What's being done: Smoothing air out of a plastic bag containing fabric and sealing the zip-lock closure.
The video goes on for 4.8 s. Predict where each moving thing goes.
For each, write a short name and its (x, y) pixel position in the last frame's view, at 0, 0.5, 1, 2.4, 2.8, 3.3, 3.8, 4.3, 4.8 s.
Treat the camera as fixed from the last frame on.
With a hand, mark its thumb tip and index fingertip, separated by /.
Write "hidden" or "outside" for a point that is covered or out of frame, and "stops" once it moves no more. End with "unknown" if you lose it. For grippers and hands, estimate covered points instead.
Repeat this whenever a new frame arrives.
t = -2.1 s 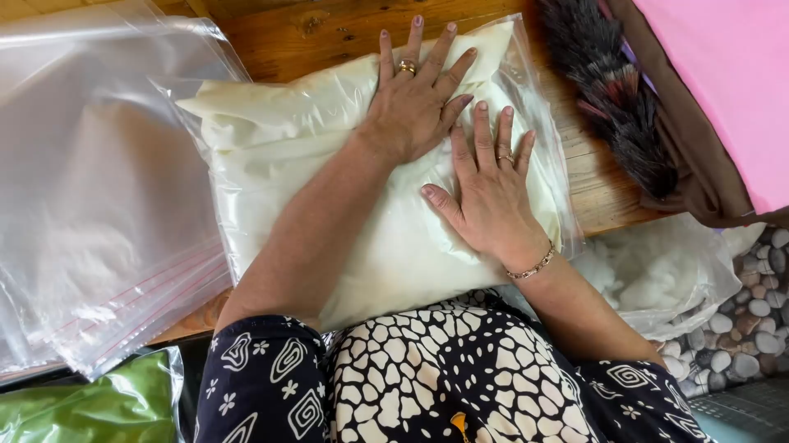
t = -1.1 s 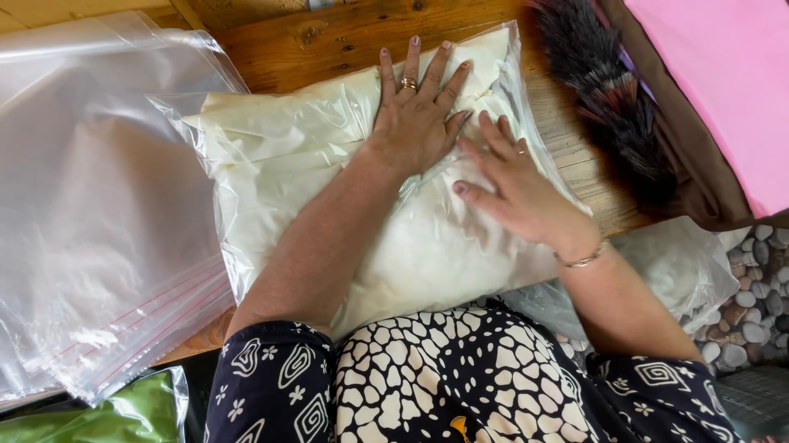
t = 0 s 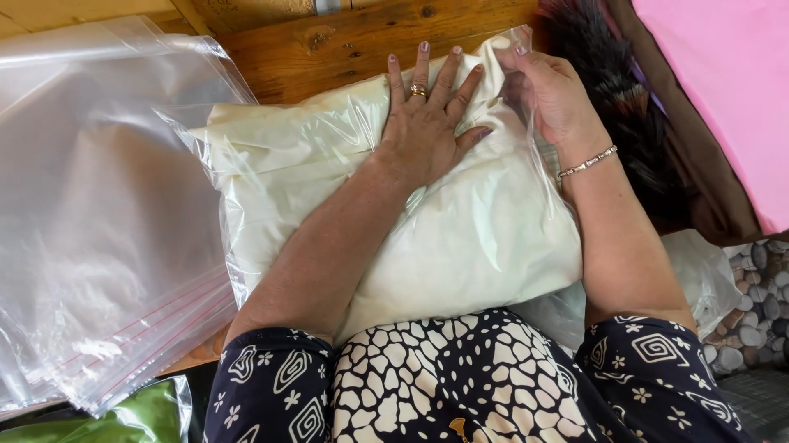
left hand: (492, 127)/(480, 69) (499, 129)/(487, 57) (498, 129)/(482, 60) (494, 122)/(499, 59) (487, 116)/(481, 71) stops
right hand: (511, 52)/(493, 54) (506, 47)/(491, 73) (501, 65)/(500, 47) (497, 75)/(484, 76) (515, 85)/(512, 87) (512, 92)/(532, 89) (520, 41)/(534, 66) (457, 33)/(489, 34) (498, 41)/(512, 29)

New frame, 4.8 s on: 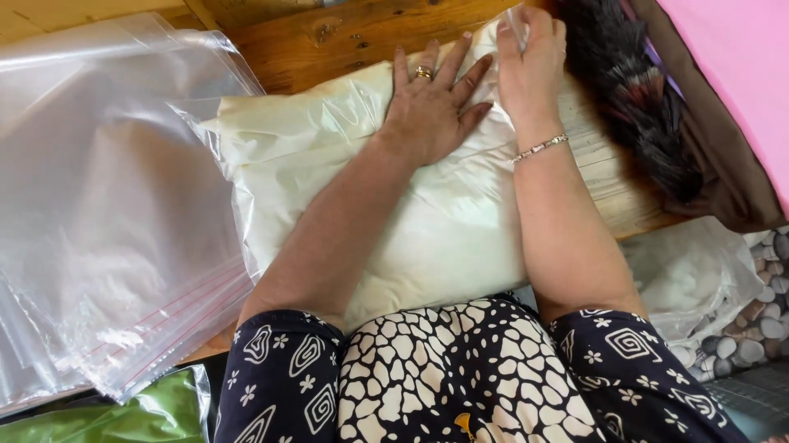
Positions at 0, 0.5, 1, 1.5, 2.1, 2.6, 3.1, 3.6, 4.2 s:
left hand: (494, 102)/(491, 54) (490, 95)/(485, 43) (497, 88)/(473, 17) (439, 40)/(380, 69) (433, 50)/(381, 77) (423, 50)/(376, 35) (485, 107)/(483, 54) (481, 109)/(474, 58) (484, 110)/(476, 58)
right hand: (506, 27)/(519, 14) (517, 6)/(520, 15) (526, 24)/(520, 30) (542, 7)/(536, 6) (521, 20)/(522, 18) (503, 27)/(512, 25) (515, 20)/(510, 24) (510, 18)/(507, 27) (509, 20)/(508, 26)

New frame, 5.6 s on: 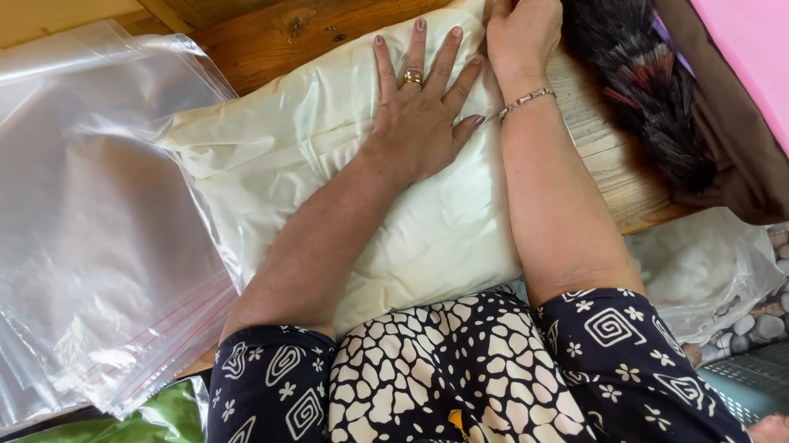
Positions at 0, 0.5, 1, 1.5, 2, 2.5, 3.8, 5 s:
left hand: (485, 119)/(480, 57) (482, 113)/(475, 56) (482, 115)/(484, 45) (485, 111)/(481, 54) (504, 126)/(478, 49) stops

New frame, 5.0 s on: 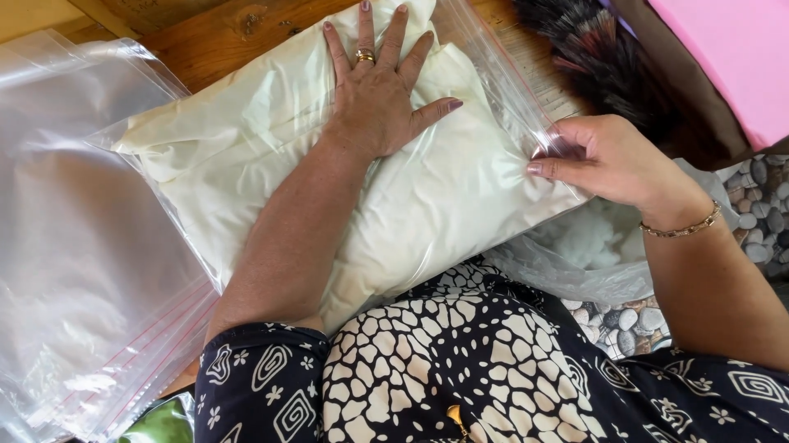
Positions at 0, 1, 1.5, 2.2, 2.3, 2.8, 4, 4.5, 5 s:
left hand: (461, 99)/(428, 32) (461, 104)/(431, 33) (462, 111)/(432, 38) (461, 110)/(432, 37) (461, 110)/(432, 37) (458, 112)/(432, 38) (395, 21)/outside (395, 29)/(329, 3) (313, 81)/(256, 32)
right hand: (530, 173)/(542, 174) (508, 179)/(511, 177) (472, 54)/outside outside outside outside outside outside outside

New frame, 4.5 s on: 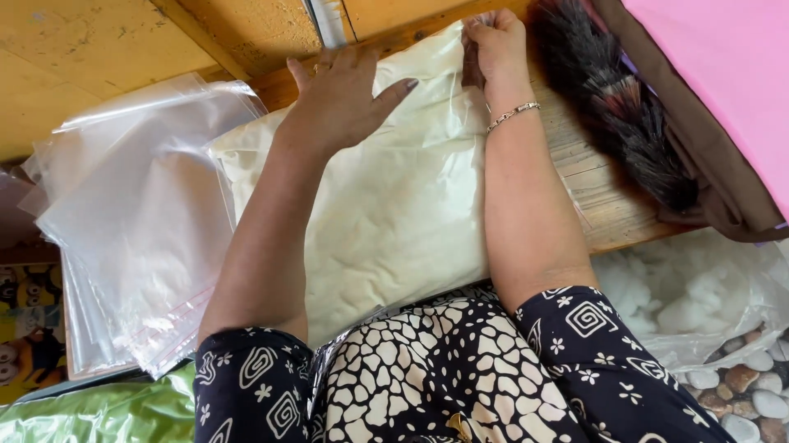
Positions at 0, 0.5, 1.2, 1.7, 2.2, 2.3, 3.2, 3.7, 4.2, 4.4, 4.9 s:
left hand: (413, 82)/(374, 60) (356, 116)/(324, 78) (361, 127)/(324, 90) outside/(462, 15) (472, 46)/(456, 24) (466, 50)/(452, 24) (445, 23)/(441, 55) (448, 33)/(455, 47) (454, 31)/(447, 45) (449, 45)/(454, 41) (448, 20)/(452, 48)
right hand: (467, 24)/(478, 27) (465, 32)/(474, 33) (465, 30)/(473, 36) (473, 34)/(483, 35) (473, 41)/(474, 35) (470, 30)/(475, 35) (462, 18)/(461, 21) (442, 39)/(439, 38) (460, 44)/(455, 43) (467, 66)/(458, 61) (449, 48)/(448, 35)

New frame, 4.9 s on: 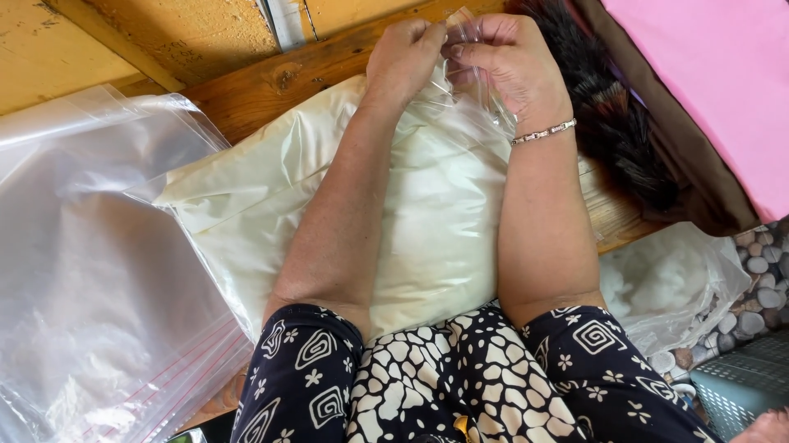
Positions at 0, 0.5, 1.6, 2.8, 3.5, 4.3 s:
left hand: (441, 24)/(443, 53) (444, 38)/(442, 42) (450, 33)/(450, 31) (442, 49)/(439, 16) (447, 21)/(446, 32) (449, 32)/(445, 33)
right hand: (448, 57)/(445, 42) (437, 68)/(441, 76) (449, 44)/(452, 33) (454, 36)/(460, 37) (451, 47)/(452, 44) (458, 52)/(460, 61)

